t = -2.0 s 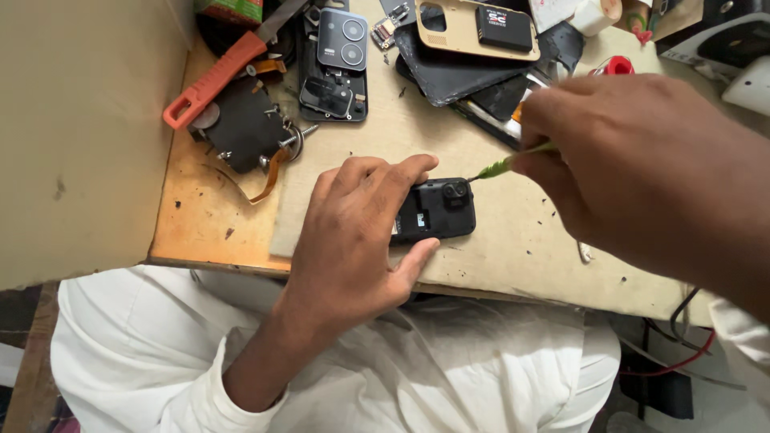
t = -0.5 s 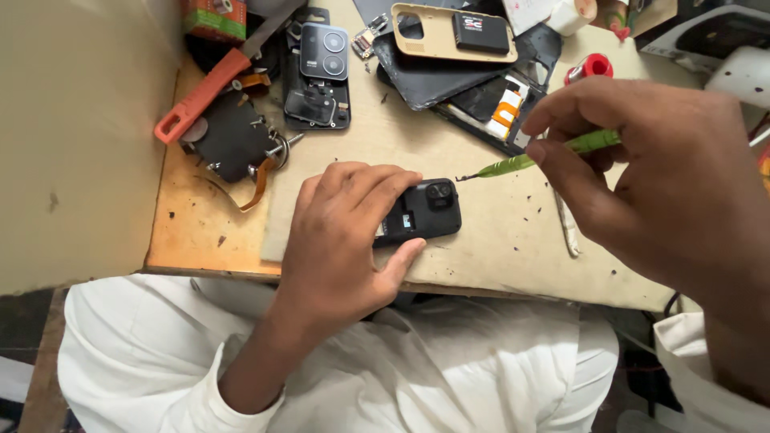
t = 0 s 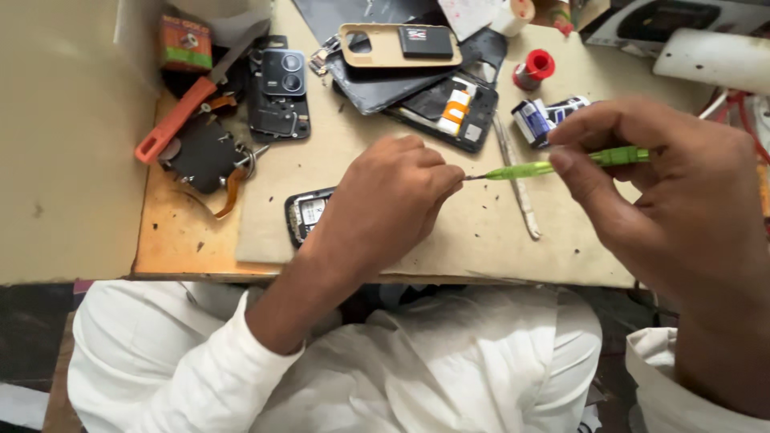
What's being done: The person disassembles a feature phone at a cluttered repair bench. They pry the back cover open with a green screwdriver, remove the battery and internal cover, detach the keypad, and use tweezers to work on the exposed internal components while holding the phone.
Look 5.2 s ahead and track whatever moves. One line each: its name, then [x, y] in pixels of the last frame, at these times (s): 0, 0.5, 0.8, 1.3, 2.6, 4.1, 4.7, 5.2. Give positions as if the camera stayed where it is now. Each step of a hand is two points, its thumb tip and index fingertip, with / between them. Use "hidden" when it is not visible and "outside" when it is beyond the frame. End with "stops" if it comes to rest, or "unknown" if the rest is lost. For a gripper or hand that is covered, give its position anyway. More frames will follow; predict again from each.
black and gold feature phone: [331, 213] [331, 213] [365, 215] [346, 215] [341, 220] [342, 224] [345, 225] [358, 230]
green screwdriver: [558, 165] [618, 198] [527, 199] [483, 193] [433, 210] [443, 198] [480, 192] [506, 198]
left hand: [446, 188]/[451, 185] [440, 185]/[435, 179] [390, 240]/[392, 182] [393, 240]/[394, 180] [392, 240]/[395, 177] [391, 236]/[393, 176] [389, 234]/[390, 178] [412, 233]/[413, 185]
right hand: [558, 156]/[562, 136] [620, 179]/[629, 159] [514, 186]/[523, 167] [457, 191]/[462, 163] [438, 213]/[442, 203] [453, 194]/[442, 179] [459, 193]/[459, 168] [511, 195]/[513, 175]

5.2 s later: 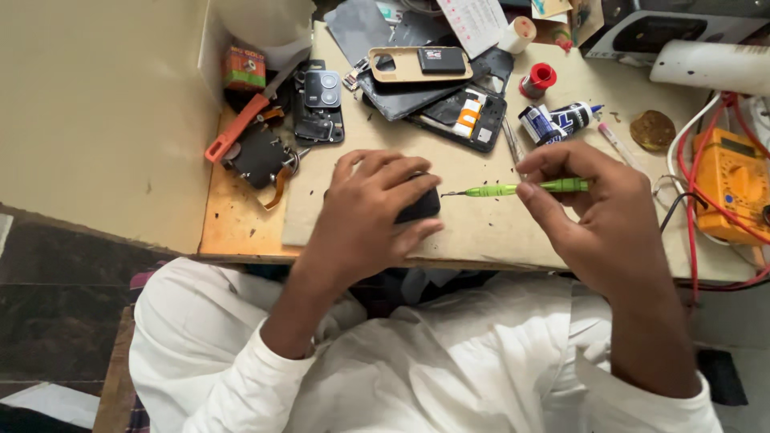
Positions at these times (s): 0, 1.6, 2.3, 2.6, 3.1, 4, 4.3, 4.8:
black and gold feature phone: [391, 202] [407, 181] [397, 177] [389, 172] [393, 169] [430, 186] [428, 186] [384, 179]
green screwdriver: [517, 189] [593, 189] stops
left hand: [434, 224]/[435, 181] [421, 203]/[412, 130] [352, 161]/[370, 122] [348, 153]/[364, 118] [366, 160]/[366, 118] [447, 177]/[411, 124] [446, 182]/[408, 124] [391, 183]/[370, 145]
right hand: [522, 186]/[523, 168] outside [405, 232]/[427, 189] [400, 225]/[418, 180] [403, 227]/[417, 182] [450, 243]/[448, 174] [454, 244]/[444, 172] [419, 264]/[404, 196]

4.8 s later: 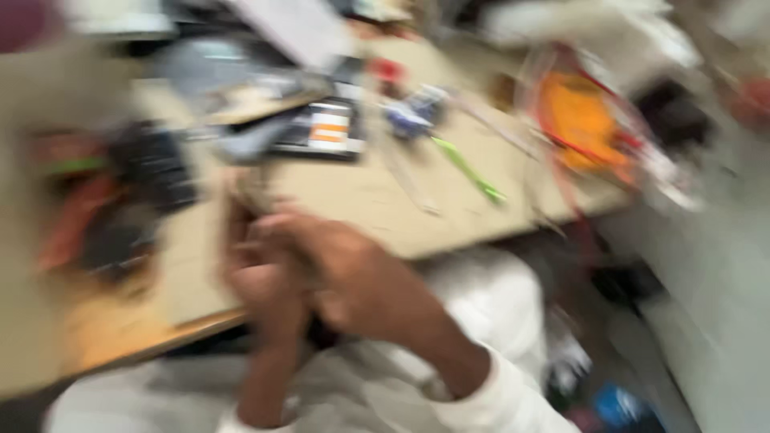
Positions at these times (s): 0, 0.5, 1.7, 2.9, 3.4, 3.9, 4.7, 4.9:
black and gold feature phone: [265, 216] [264, 236] [237, 213] [281, 301] [255, 346] [166, 320] [111, 314] [119, 234]
orange-handled knife: [82, 216] [82, 216] [82, 216] [82, 216] [82, 216] [68, 187] [71, 180] [129, 131]
black magnet block with metal bits and ribbon cable: [118, 241] [118, 241] [118, 241] [118, 241] [99, 228] [81, 245] [132, 184] [145, 168]
left hand: [278, 216]/[248, 185] [222, 226]/[244, 210] [203, 216]/[249, 188] [296, 350]/[288, 266] [262, 412]/[260, 305] [201, 323]/[121, 292] [163, 303]/[88, 295] [171, 236]/[94, 217]
right hand: [327, 289]/[279, 232] [291, 302]/[285, 215] [398, 125]/[412, 82] [218, 204]/[205, 185] [127, 248]/[117, 189] [124, 215]/[104, 198] [116, 196]/[76, 167] [172, 141]/[144, 115]

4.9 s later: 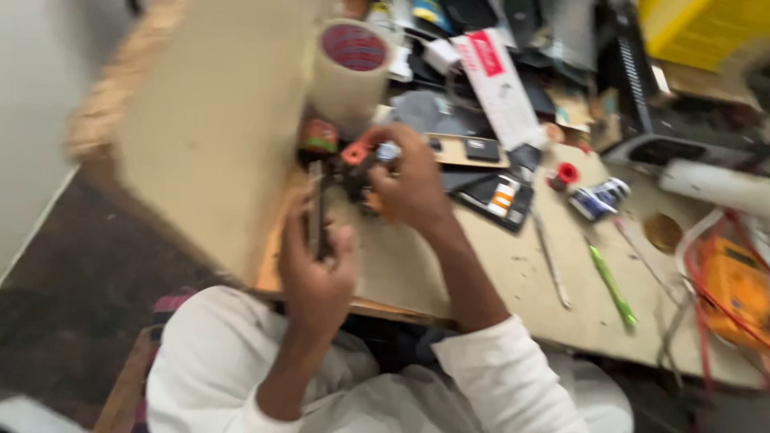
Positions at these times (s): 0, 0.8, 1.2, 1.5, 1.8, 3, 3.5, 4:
black and gold feature phone: [318, 214] [364, 205] [371, 210] [383, 215] [443, 277] [459, 323] [429, 311] [426, 311]
small metal pry blade: hidden hidden hidden hidden [582, 169] [529, 274] [489, 385] [490, 379]
left hand: [348, 232]/[310, 194] [375, 223]/[346, 179] [378, 230]/[353, 182] [399, 238]/[370, 188] [427, 258]/[448, 248] [448, 309]/[471, 294] [422, 310]/[423, 277] [423, 316]/[416, 283]
right hand: [378, 164]/[371, 139] [524, 170]/[531, 162] [522, 176]/[545, 148] [532, 173]/[540, 165] [584, 158]/[592, 153] [535, 285]/[546, 273] [501, 394]/[507, 375] [497, 394]/[511, 379]

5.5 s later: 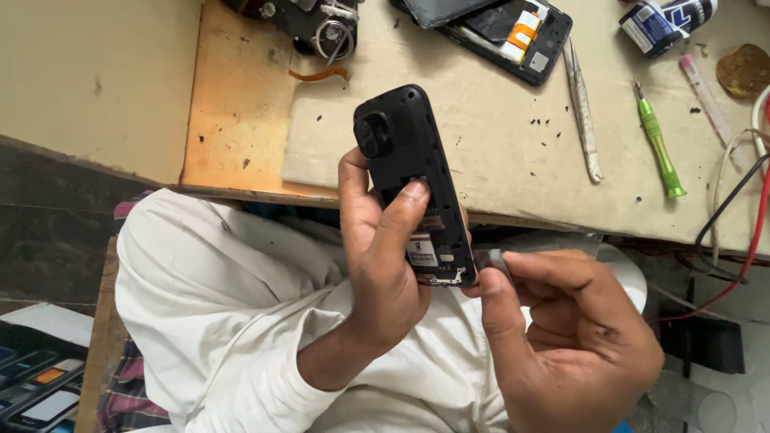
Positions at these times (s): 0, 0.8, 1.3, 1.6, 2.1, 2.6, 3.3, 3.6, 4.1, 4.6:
black and gold feature phone: [417, 186] [407, 196] [417, 194] [410, 193] [398, 198] [411, 194] [410, 185] [422, 192] [419, 192] [399, 186]
small metal pry blade: [490, 259] [469, 266] [481, 271] [477, 275] [469, 281] [469, 272] [465, 263] [469, 269] [462, 271] [465, 249]
left hand: [416, 189]/[395, 142] [421, 209]/[387, 171] [417, 195]/[406, 153] [407, 194]/[404, 155] [409, 206]/[388, 165] [416, 196]/[403, 152] [422, 190]/[399, 149] [423, 187]/[421, 152] [419, 180]/[420, 146] [426, 186]/[400, 138]
right hand: [491, 275]/[514, 257] [469, 280]/[481, 275] [483, 286]/[500, 278] [479, 294]/[499, 281] [469, 290]/[488, 277] [470, 286]/[485, 275] [457, 276]/[477, 268] [466, 287]/[482, 279] [455, 290]/[479, 273] [463, 255]/[487, 246]

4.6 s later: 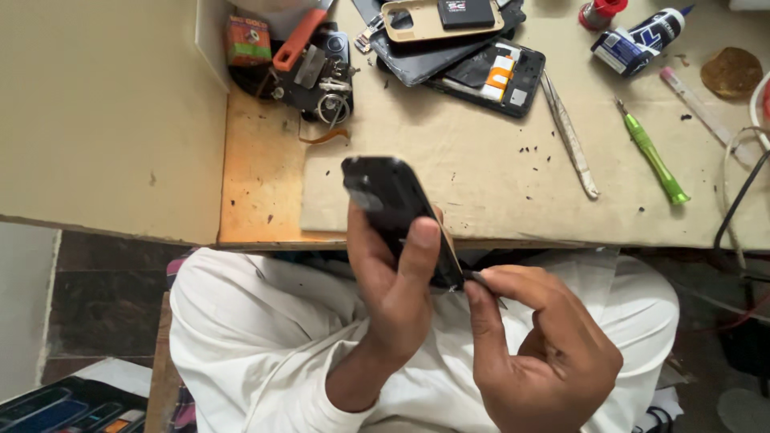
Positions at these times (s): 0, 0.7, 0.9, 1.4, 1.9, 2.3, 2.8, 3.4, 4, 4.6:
black and gold feature phone: [404, 225] [404, 247] [408, 254] [434, 254] [483, 252] [453, 235] [450, 233] [451, 235] [459, 243] [463, 246]
small metal pry blade: [473, 277] [465, 289] [450, 299] [527, 240] [552, 152] [512, 237] [504, 241] [505, 251] [506, 269] [500, 286]
left hand: [427, 224]/[401, 183] [428, 255]/[412, 220] [415, 258]/[424, 232] [401, 270]/[437, 237] [479, 246]/[496, 240] [445, 240]/[467, 229] [446, 244]/[461, 223] [453, 250]/[455, 221] [463, 258]/[466, 224] [465, 258]/[468, 236]
right hand: [472, 282]/[492, 272] [458, 292]/[480, 279] [451, 312]/[463, 296] [527, 239]/[534, 227] [546, 167]/[558, 151] [509, 259]/[510, 240] [498, 259]/[503, 241] [498, 270]/[504, 252] [502, 289]/[506, 274] [494, 302]/[498, 291]

